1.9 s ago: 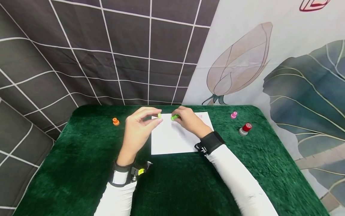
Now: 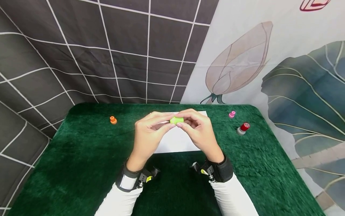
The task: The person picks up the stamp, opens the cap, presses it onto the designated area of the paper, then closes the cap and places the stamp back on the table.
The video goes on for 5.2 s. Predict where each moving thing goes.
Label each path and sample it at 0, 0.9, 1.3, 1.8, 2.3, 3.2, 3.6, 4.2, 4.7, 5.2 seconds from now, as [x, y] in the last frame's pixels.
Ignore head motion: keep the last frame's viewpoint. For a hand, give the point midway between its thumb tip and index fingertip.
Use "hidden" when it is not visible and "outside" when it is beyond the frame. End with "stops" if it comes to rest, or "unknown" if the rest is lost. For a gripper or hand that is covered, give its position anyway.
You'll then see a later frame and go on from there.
green stamp: [178, 121] [171, 122] [156, 119] [136, 117] [135, 119] stops
green stamp cap: [172, 121] [166, 123] [154, 119] [135, 118] hidden hidden hidden hidden hidden hidden
left hand: [176, 121] [172, 121] [159, 117] [139, 117] [137, 119] [140, 113] [149, 115] [161, 138] [162, 143] [160, 142]
right hand: [179, 120] [174, 122] [177, 121] [195, 118] [211, 114] [230, 109] [233, 109] [233, 114] [233, 115] [232, 112]

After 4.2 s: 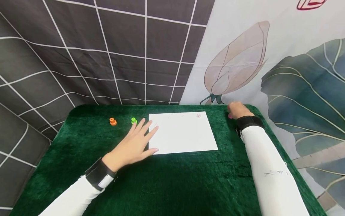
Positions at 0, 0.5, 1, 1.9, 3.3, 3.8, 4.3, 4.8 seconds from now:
pink stamp: [230, 115] [229, 114] [227, 113] [203, 110] [182, 126] [188, 126] [189, 122] [189, 121]
pink stamp cap: hidden hidden hidden [200, 111] [177, 126] [171, 122] [157, 117] [154, 116]
left hand: [160, 138] [160, 144] [159, 143] [171, 132] [180, 126] [174, 123] [160, 118] [157, 116]
right hand: [232, 114] [233, 115] [231, 112] [205, 111] [184, 128] [188, 126] [191, 122] [189, 121]

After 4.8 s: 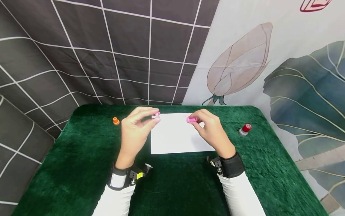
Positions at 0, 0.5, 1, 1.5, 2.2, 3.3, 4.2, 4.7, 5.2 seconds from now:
pink stamp: [192, 120] [189, 117] [187, 117] [185, 118] [183, 120] [185, 120] [189, 116] [187, 115] [183, 120]
pink stamp cap: [157, 115] [158, 116] [157, 117] [158, 117] [159, 117] [159, 118] [158, 117] [161, 118] [169, 121]
left hand: [160, 116] [161, 117] [160, 117] [161, 117] [162, 117] [163, 119] [162, 117] [164, 118] [173, 121]

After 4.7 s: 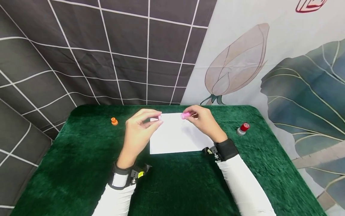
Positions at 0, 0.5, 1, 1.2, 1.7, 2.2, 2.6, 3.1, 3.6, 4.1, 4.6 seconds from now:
pink stamp: [186, 115] [182, 119] [180, 123] [179, 123] [179, 123] [176, 122] [174, 124] [160, 125] [140, 130] [120, 135] [112, 139]
pink stamp cap: [160, 118] [168, 120] [172, 123] [173, 123] [173, 123] [170, 123] [168, 126] [157, 127] hidden hidden hidden
left hand: [163, 118] [171, 121] [176, 124] [176, 125] [177, 124] [174, 124] [175, 124] [164, 125] [143, 131] [123, 136] [115, 138]
right hand: [186, 116] [184, 120] [182, 123] [182, 124] [180, 124] [179, 123] [177, 123] [179, 123] [190, 128] [207, 127] [216, 123]

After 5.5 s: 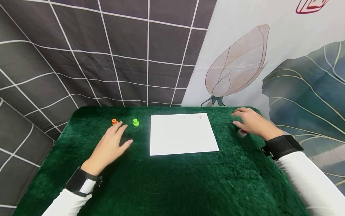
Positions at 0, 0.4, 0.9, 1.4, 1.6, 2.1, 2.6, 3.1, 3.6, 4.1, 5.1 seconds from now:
red and grey stamp: [243, 132] [243, 132] [244, 130] [242, 129] [239, 127] [216, 123] [200, 128] [191, 127] [188, 128] stops
grey stamp cap: [241, 134] [241, 134] [241, 134] [240, 133] [235, 130] [210, 125] [190, 129] [180, 126] [177, 128] stops
left hand: [130, 134] [150, 143] [163, 148] [165, 147] [167, 145] [172, 136] [181, 131] [185, 127] [183, 129] stops
right hand: [236, 120] [241, 124] [244, 131] [245, 131] [241, 128] [219, 125] [203, 129] [194, 129] [190, 131] stops

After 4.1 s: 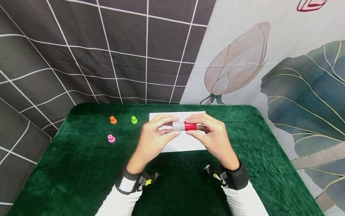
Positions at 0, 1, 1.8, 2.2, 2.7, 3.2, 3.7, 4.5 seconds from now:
red and grey stamp: [188, 126] [188, 127] [187, 128] [198, 121] [203, 118] [200, 120] [201, 120] [201, 117]
grey stamp cap: [176, 126] [175, 127] [175, 128] [160, 120] [158, 120] [159, 123] stops
left hand: [181, 127] [182, 128] [182, 129] [168, 122] [164, 120] [166, 122] stops
right hand: [190, 129] [190, 129] [189, 130] [200, 123] [207, 120] [204, 121] [203, 120] [203, 117]

